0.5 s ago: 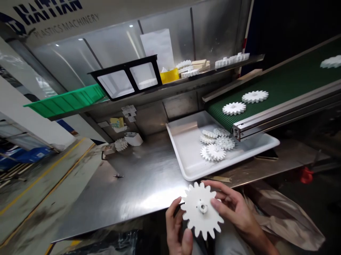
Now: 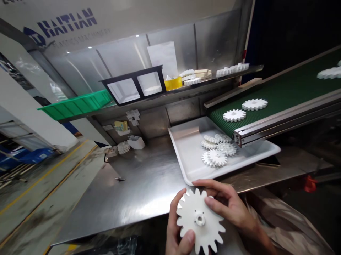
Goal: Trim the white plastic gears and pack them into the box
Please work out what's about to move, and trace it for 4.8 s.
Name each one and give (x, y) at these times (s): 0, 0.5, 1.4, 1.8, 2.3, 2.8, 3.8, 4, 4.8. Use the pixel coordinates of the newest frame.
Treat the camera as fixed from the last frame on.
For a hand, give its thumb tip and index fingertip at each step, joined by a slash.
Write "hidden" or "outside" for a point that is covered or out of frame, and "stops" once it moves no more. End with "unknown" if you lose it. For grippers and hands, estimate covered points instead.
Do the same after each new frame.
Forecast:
white plastic gear: (200, 221) (203, 232) (188, 230) (184, 235) (187, 238) (187, 236) (191, 232) (189, 214) (196, 237)
right hand: (203, 198)/(192, 185) (207, 201)/(199, 190) (205, 216)/(204, 216) (209, 225)/(208, 225) (207, 241)/(204, 236) (207, 238)/(206, 235) (208, 217)/(211, 218) (206, 211)/(205, 198) (204, 218)/(201, 211)

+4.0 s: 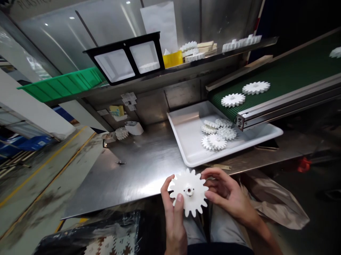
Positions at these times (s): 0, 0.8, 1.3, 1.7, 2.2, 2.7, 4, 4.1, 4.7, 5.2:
white plastic gear: (188, 192) (194, 211) (192, 209) (193, 207) (188, 202) (194, 206) (205, 198) (207, 199) (226, 204) (227, 213)
left hand: (179, 189)/(170, 179) (184, 194)/(186, 186) (180, 195)/(179, 188) (180, 194)/(177, 188) (176, 192)/(172, 185) (189, 196)/(181, 187) (201, 199)/(175, 185) (204, 200)/(178, 185) (222, 203)/(197, 190) (224, 213)/(195, 196)
right hand: (204, 188)/(204, 177) (203, 195)/(200, 189) (200, 198)/(199, 188) (202, 193)/(201, 184) (198, 197)/(197, 188) (203, 193)/(201, 184) (221, 205)/(215, 179) (223, 206)/(216, 179) (237, 191)/(235, 186) (240, 197)/(236, 194)

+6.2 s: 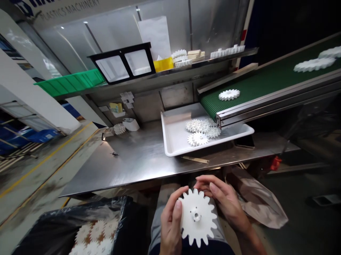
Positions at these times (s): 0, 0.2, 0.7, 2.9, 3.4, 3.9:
white plastic gear: (197, 217) (195, 213) (191, 204) outside hidden hidden
left hand: (179, 196)/(186, 190) (177, 194)/(182, 188) (179, 193)/(176, 181) outside unknown

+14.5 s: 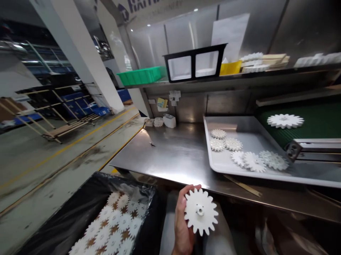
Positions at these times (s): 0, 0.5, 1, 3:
white plastic gear: (201, 211) (163, 226) (220, 251) (185, 228)
left hand: (182, 195)/(190, 186) (141, 214)/(155, 200) outside/(201, 218) (170, 221)/(187, 203)

